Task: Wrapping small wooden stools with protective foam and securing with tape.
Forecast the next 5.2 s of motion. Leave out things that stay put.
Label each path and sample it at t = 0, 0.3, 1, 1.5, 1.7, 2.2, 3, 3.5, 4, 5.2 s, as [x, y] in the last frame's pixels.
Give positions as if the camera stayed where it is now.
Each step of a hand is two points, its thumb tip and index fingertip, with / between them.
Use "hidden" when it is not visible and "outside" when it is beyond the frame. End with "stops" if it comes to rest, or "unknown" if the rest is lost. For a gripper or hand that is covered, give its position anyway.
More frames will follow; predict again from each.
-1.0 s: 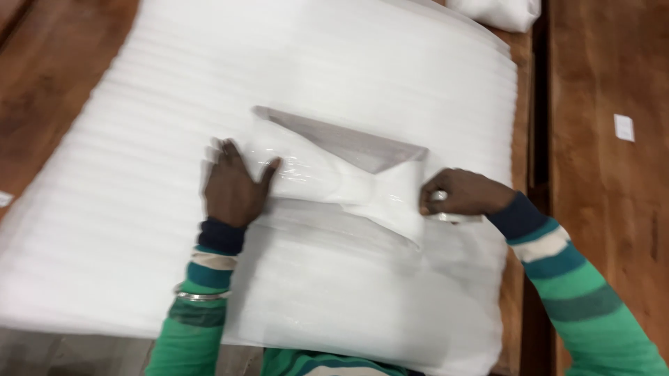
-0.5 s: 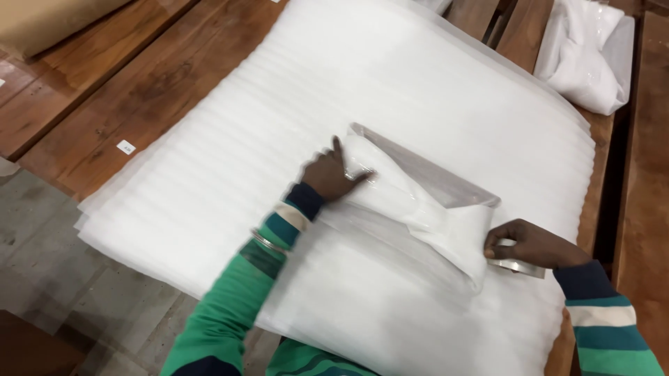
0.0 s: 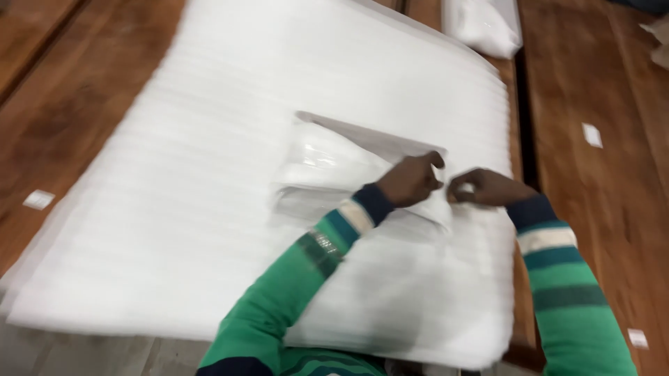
foam-wrapped wooden stool: [361, 178] [361, 178] [361, 178] [361, 178] [361, 178] [361, 178] [356, 162] [446, 143] [569, 136] [571, 120]
roll of clear tape: [473, 200] [480, 206] [487, 220] [514, 207] [551, 227] [485, 261] [473, 242] [466, 230] [466, 230] [562, 214]
left hand: [434, 181]/[431, 162] [471, 206]/[456, 180] [470, 196]/[462, 187] [463, 194]/[464, 192] [461, 187]/[458, 172] [464, 202]/[432, 196] [290, 160]/[278, 149] [330, 146]/[339, 137] [363, 225]/[360, 203] [346, 220]/[343, 202]
right hand: [453, 202]/[451, 195] [464, 207]/[462, 172] [470, 199]/[471, 195] [480, 201]/[476, 198] [498, 220]/[497, 215] [441, 260]/[448, 242] [427, 159]/[434, 165] [508, 222]/[487, 208] [587, 162]/[579, 165] [531, 233]/[551, 230]

